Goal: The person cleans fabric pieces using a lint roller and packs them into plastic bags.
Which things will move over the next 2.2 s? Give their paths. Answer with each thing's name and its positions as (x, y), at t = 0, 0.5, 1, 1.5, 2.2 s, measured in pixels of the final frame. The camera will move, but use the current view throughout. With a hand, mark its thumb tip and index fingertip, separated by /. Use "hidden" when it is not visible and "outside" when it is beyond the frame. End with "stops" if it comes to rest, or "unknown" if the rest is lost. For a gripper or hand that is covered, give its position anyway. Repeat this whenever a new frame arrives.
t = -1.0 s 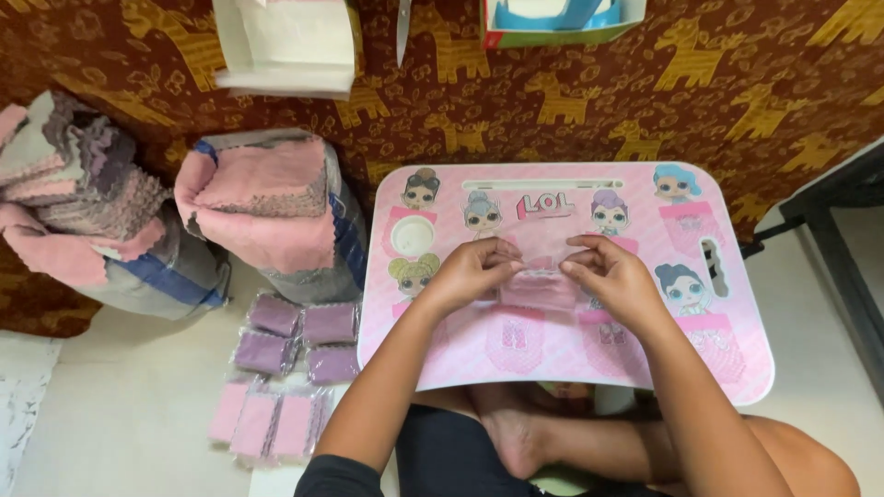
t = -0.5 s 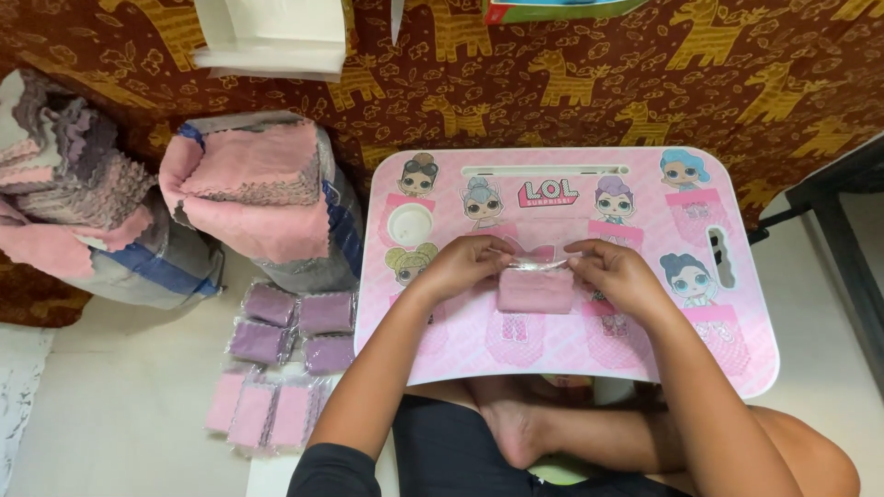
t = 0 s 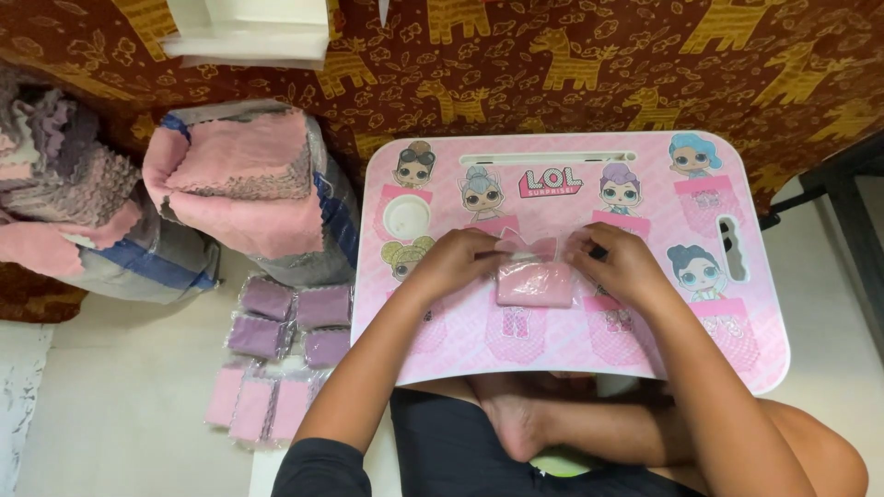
pink fabric in clear plastic bag: (535, 282) (533, 285) (535, 281) (523, 298) (518, 300)
left hand: (505, 264)/(510, 253) (494, 283)/(510, 263) (512, 298)/(517, 279) (491, 303)/(502, 290) (492, 305)/(499, 290)
right hand: (571, 259)/(571, 244) (584, 270)/(568, 267) (554, 301)/(552, 276) (567, 275)/(557, 261) (542, 291)/(544, 250)

